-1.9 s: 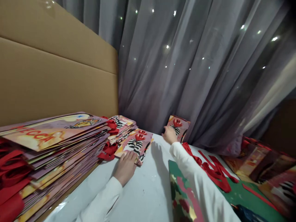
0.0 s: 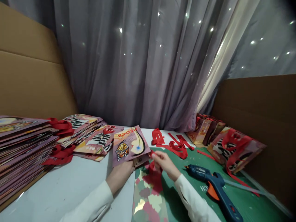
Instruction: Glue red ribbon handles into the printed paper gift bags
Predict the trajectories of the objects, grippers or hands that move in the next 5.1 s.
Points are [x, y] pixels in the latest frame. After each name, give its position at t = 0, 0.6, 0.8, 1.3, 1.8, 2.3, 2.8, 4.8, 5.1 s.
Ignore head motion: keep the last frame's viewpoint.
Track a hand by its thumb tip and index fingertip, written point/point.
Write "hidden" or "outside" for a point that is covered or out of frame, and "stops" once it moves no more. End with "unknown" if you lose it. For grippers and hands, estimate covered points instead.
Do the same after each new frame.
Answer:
red ribbon handle: [152, 166] [142, 187] [141, 188] [142, 187] [140, 189] [138, 189] [139, 188] [179, 194] [147, 202]
left hand: [134, 163]/[137, 161] [129, 165]/[130, 168] [129, 165]/[131, 168] [131, 165]/[132, 167] [134, 167]/[134, 169] [137, 167]/[135, 169] [136, 168]/[135, 168] [133, 171]/[135, 175] unknown
right hand: [151, 154]/[150, 160] [133, 167]/[139, 171] [135, 166]/[140, 171] [138, 165]/[141, 168] [140, 167]/[141, 167] [141, 166]/[141, 167] [140, 168]/[141, 168] [211, 200]/[214, 200] [144, 168]/[148, 172]

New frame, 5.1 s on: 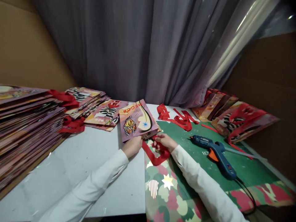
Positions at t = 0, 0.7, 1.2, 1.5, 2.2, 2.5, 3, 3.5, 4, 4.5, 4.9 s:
pink butterfly-print paper gift bag: [139, 120] [140, 119] [141, 119] [141, 119] [142, 119] [142, 119] [141, 119] [143, 119] [140, 123] [148, 123] [153, 122]

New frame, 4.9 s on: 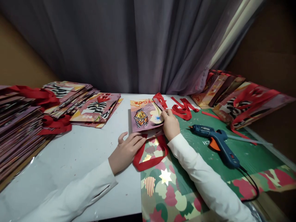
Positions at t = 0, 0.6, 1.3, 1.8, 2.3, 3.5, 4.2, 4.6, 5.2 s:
red ribbon handle: [148, 165] [148, 165] [156, 164] [164, 154] [163, 151] [154, 174] [157, 174] stops
blue hot glue gun: [216, 138] [216, 138] [216, 138] [216, 138] [216, 138] [216, 138] [215, 136] [215, 136] [204, 144]
left hand: [136, 145]/[146, 141] [132, 150]/[148, 142] stops
right hand: [163, 118]/[160, 116] [165, 123]/[159, 114] [152, 174]/[143, 170] [145, 163]/[138, 152] [148, 163]/[140, 154] [158, 153]/[156, 148] [214, 147]/[224, 147] [213, 148]/[214, 145] [198, 163]/[199, 162]

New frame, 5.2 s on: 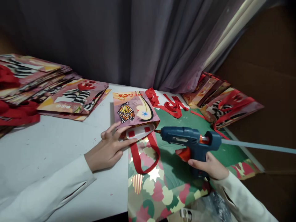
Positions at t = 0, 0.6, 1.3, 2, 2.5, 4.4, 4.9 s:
pink butterfly-print paper gift bag: [135, 112] [134, 109] [133, 110] [134, 110] [134, 110] [122, 113] [126, 112]
blue hot glue gun: [193, 142] [156, 129] [149, 129] [154, 130] [162, 128] [161, 127] [175, 129]
left hand: [119, 147]/[137, 140] [118, 151]/[136, 141] [114, 153]/[134, 141] [115, 151]/[136, 140] [115, 153]/[137, 141] [129, 155]/[140, 139] [126, 154]/[138, 141]
right hand: [187, 160]/[187, 159] [157, 141]/[154, 136] [153, 141]/[148, 134] [158, 141]/[155, 135] [164, 138]/[163, 137] [170, 133]/[170, 133] [173, 141]/[174, 133]

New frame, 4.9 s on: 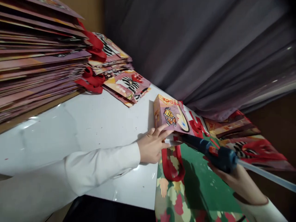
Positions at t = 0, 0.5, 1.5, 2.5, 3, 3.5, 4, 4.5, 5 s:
blue hot glue gun: [213, 152] [194, 144] [187, 141] [198, 145] [203, 144] [203, 143] [195, 141] [220, 151] [230, 157]
left hand: [161, 153]/[172, 146] [155, 148]/[171, 146] [151, 147]/[170, 146] [155, 147]/[170, 146] [158, 149]/[170, 146] [161, 153]/[170, 146] [163, 154]/[180, 146] [163, 155]/[172, 147] [161, 152]/[171, 147]
right hand: [210, 163]/[208, 155] [194, 155]/[191, 145] [191, 151]/[187, 143] [199, 154]/[196, 146] [204, 153]/[203, 144] [207, 152]/[208, 148] [206, 152]/[204, 148] [215, 165]/[214, 152] unknown

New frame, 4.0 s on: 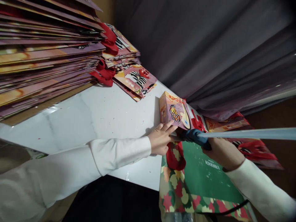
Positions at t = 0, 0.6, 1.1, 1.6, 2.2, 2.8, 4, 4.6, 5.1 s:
pink butterfly-print paper gift bag: [176, 113] [176, 113] [179, 113] [179, 114] [183, 115] [180, 111] [179, 111] stops
blue hot glue gun: [197, 137] [218, 147] [227, 152] [234, 157] [210, 158] [214, 160] stops
left hand: [167, 146]/[183, 140] [167, 146]/[175, 140] [166, 144]/[175, 140] [164, 143]/[174, 139] [169, 130]/[174, 130] [164, 126]/[166, 128] [173, 130]/[175, 127] stops
right hand: [206, 147]/[204, 143] [214, 157]/[213, 147] unknown

